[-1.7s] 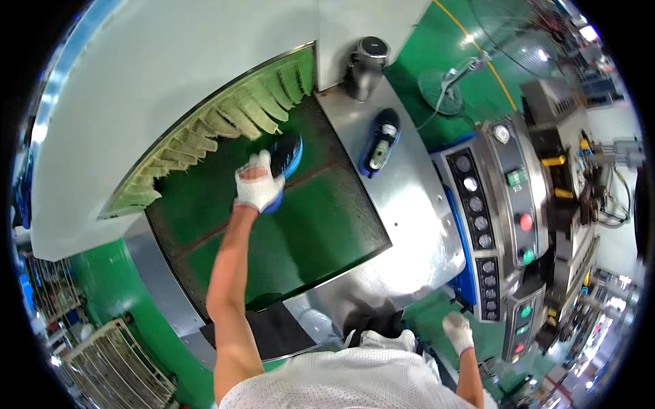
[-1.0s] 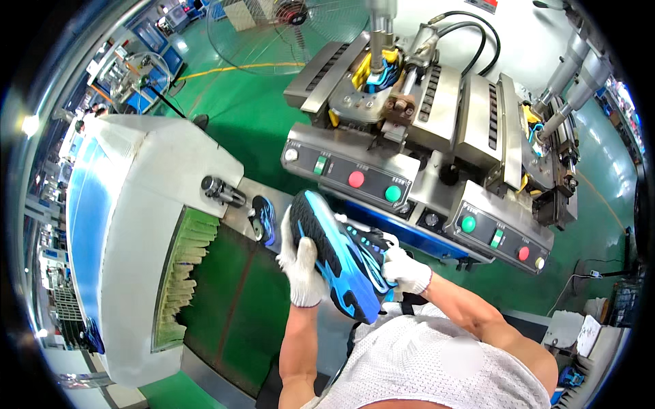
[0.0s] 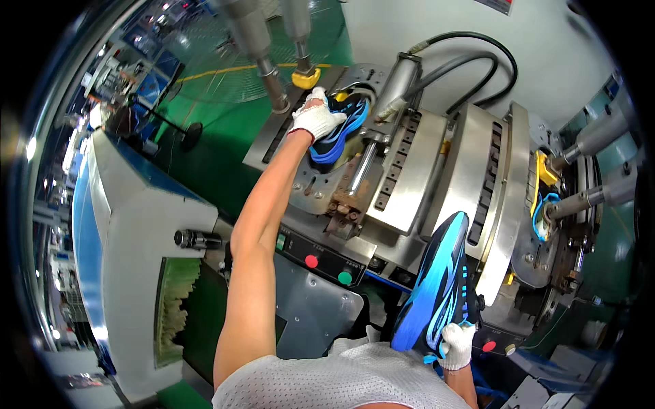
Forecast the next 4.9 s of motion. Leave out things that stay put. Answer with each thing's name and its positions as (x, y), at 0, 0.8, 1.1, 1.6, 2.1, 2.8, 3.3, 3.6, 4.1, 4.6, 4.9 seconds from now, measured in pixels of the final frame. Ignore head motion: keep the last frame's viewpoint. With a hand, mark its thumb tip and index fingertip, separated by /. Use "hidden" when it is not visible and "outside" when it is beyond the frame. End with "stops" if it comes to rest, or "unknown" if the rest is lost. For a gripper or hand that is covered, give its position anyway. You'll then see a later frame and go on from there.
black and blue sneaker: (438, 286) (374, 123) (370, 123) (331, 125) stops
black and blue sneaker: (338, 128) (261, 360) (274, 380) (283, 383) stops
black and blue sneaker: hidden hidden hidden hidden hidden (183, 335) (212, 356) (239, 357) (455, 376) (499, 371) (522, 348)
black and blue sneaker: (545, 216) (545, 216) (545, 216) (545, 216) (545, 216) (545, 216) (545, 216) (545, 216) (545, 216) (507, 202) (517, 229)
left hand: (340, 117)/(318, 94) (269, 368)/(251, 368) (281, 387)/(269, 387) (265, 360)/(254, 357) (184, 326)/(179, 327) (179, 336)/(178, 338) (218, 352)/(217, 348) (262, 355)/(258, 349) (479, 339)/(497, 312) (511, 211)/(499, 193) (510, 229)/(507, 221)
right hand: (441, 327)/(448, 315) (360, 121)/(367, 115) (352, 109)/(359, 107) (312, 227)/(320, 187) (375, 282)/(370, 255) (383, 334)/(395, 313) (314, 350)/(315, 327) (276, 358)/(271, 345) (449, 377)/(448, 362) (484, 392)/(487, 380) (512, 362)/(514, 352)

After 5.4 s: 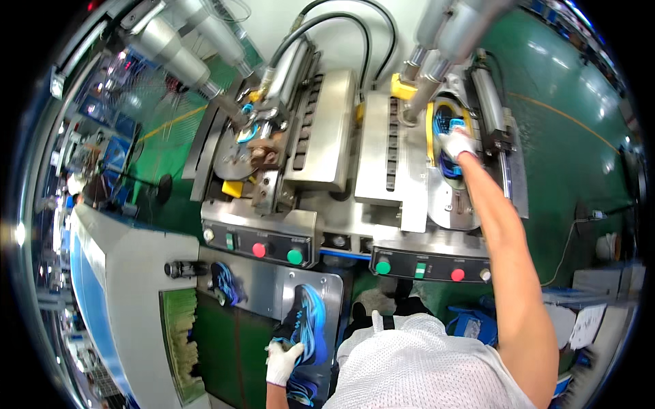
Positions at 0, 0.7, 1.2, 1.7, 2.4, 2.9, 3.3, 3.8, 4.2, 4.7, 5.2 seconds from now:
black and blue sneaker: (301, 391) (301, 391) (290, 380) (281, 335) (534, 367) (576, 356) hidden hidden hidden hidden hidden
black and blue sneaker: (304, 325) (291, 331) (306, 329) (304, 324) outside (543, 404) hidden hidden hidden hidden hidden
black and blue sneaker: hidden hidden hidden hidden hidden hidden (188, 332) (188, 332) (187, 319) (214, 336) (267, 335)
left hand: (301, 346)/(285, 333) (304, 338)/(292, 340) (308, 387)/(291, 394) (294, 351)/(284, 350) (515, 383)/(534, 356) (563, 371)/(575, 346) (373, 319)/(366, 314) (243, 340)/(239, 335) (183, 312)/(176, 311) (228, 340)/(218, 339) (256, 344)/(250, 320)
right hand: (442, 132)/(453, 133) (387, 237)/(381, 210) (322, 349)/(319, 333) (310, 334)/(316, 329) outside (546, 403)/outside (474, 334)/(479, 321) (404, 310)/(407, 294) (424, 324)/(435, 315) (385, 310)/(389, 299) (290, 316)/(286, 321)

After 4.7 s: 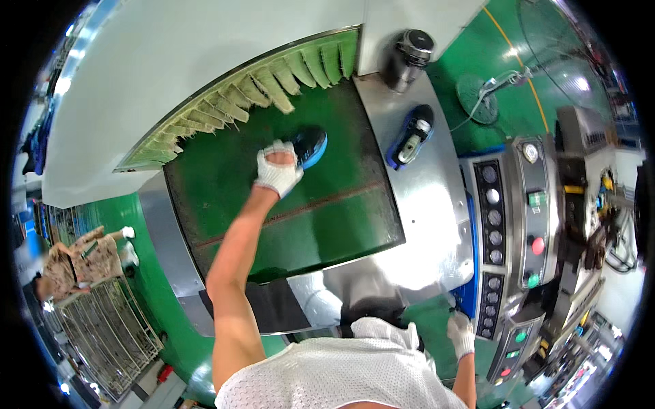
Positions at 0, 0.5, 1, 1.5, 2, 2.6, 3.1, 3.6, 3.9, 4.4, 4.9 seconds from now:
black and blue sneaker: (614, 246) (614, 246) (595, 201) (600, 197) (463, 239) (329, 271) (326, 293) stops
black and blue sneaker: (302, 150) (479, 318) (564, 321) (556, 320) (583, 189) (587, 177) (594, 185) stops
left hand: (301, 168)/(288, 150) (460, 311)/(476, 277) (583, 202)/(590, 175) (600, 195)/(603, 160) (443, 253)/(430, 225) (332, 280)/(313, 278) (329, 241)/(310, 223) (189, 129)/(186, 134) (183, 119)/(178, 118) (187, 128)/(174, 126) (279, 194)/(275, 185)
right hand: (451, 324)/(455, 318) (469, 294)/(450, 283) (539, 351)/(546, 321) (539, 343)/(539, 334) (584, 181)/(584, 180) (590, 159)/(587, 163) (497, 260)/(522, 235) (431, 263)/(449, 232) (341, 206)/(341, 176) (329, 201)/(329, 177) (346, 257)/(357, 226)

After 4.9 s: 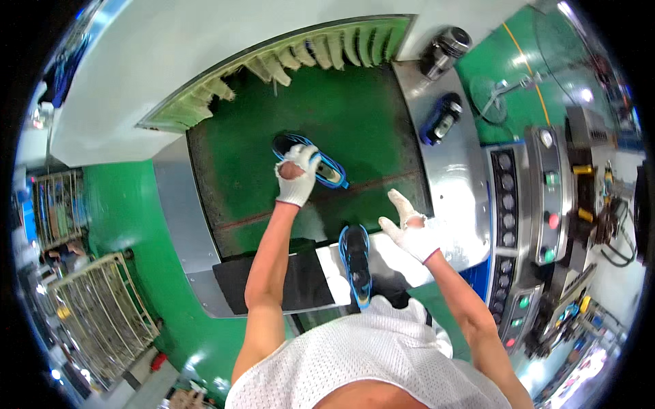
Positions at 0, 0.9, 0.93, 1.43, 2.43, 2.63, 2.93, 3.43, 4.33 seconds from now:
black and blue sneaker: (355, 264) (355, 264) (355, 264) (355, 264) (355, 264) (355, 264) (355, 264) (351, 243) (461, 404)
black and blue sneaker: (577, 320) (577, 320) (577, 320) (567, 300) (416, 243) (416, 239) (421, 239) (412, 225) outside
black and blue sneaker: (310, 162) (531, 377) (527, 378) (508, 374) (564, 303) (577, 317) stops
left hand: (319, 158)/(315, 150) (565, 346)/(578, 329) (566, 340)/(578, 322) (566, 299)/(565, 294) (414, 249)/(393, 233) (415, 254)/(391, 238) (420, 263)/(398, 243) (365, 269)/(350, 265) (453, 405)/(462, 392)
right hand: (383, 223)/(394, 194) (517, 375)/(518, 366) (512, 377)/(513, 369) (488, 380)/(486, 377) (564, 296)/(565, 300) (564, 301)/(573, 302) (503, 286)/(526, 271) (397, 252)/(409, 249) outside

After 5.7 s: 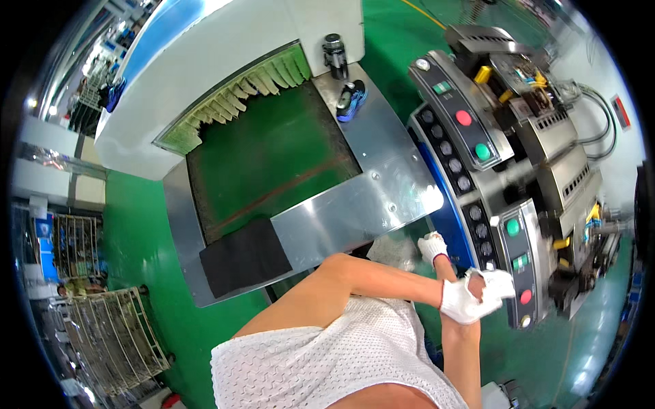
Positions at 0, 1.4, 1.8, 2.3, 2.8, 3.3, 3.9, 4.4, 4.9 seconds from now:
black and blue sneaker: (526, 78) (526, 78) (526, 78) (525, 90) (520, 86) (379, 117) (308, 208) (311, 221) (311, 221)
black and blue sneaker: hidden (291, 132) (402, 166) (526, 189) (544, 197) (515, 90) (530, 102) (525, 81) (525, 81)
left hand: (496, 308)/(509, 299) (296, 148)/(286, 141) (372, 165)/(379, 145) (521, 94)/(519, 73) (526, 82)/(523, 65) (378, 127)/(367, 104) (322, 212)/(302, 207) (321, 206)/(315, 211) (251, 116)/(246, 112)
right hand: (421, 240)/(426, 241) (412, 227)/(415, 227) (410, 184)/(396, 180) (518, 229)/(517, 213) (539, 227)/(538, 232) (520, 88)/(519, 86) (528, 84)/(529, 91) (463, 177)/(471, 146) (343, 168)/(345, 140)

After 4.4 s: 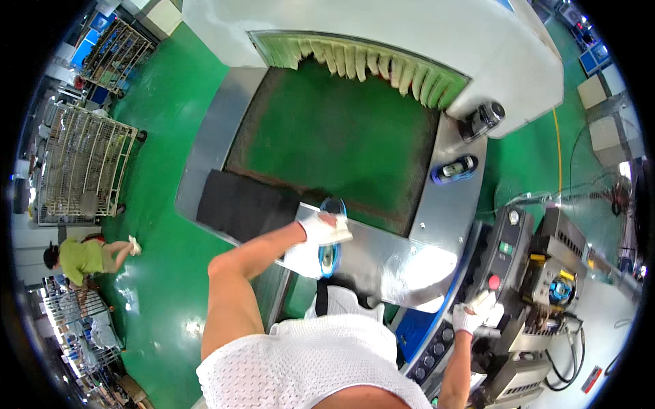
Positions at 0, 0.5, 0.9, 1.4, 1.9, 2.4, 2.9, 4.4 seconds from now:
black and blue sneaker: outside outside outside outside outside outside (490, 400) (369, 241)
black and blue sneaker: hidden hidden hidden (327, 96) (376, 180) outside outside outside
left hand: (347, 239)/(338, 235) (352, 93)/(351, 85) (315, 43)/(309, 41) (314, 72)/(309, 71) (383, 202)/(383, 191) (457, 398)/(486, 396) (484, 401)/(497, 385) (365, 247)/(345, 227)
right hand: (463, 304)/(490, 291) (390, 219)/(412, 197) (352, 162)/(363, 148) (351, 166)/(362, 148) (362, 225)/(378, 210) (417, 402)/(427, 393) outside (485, 391)/(493, 399)

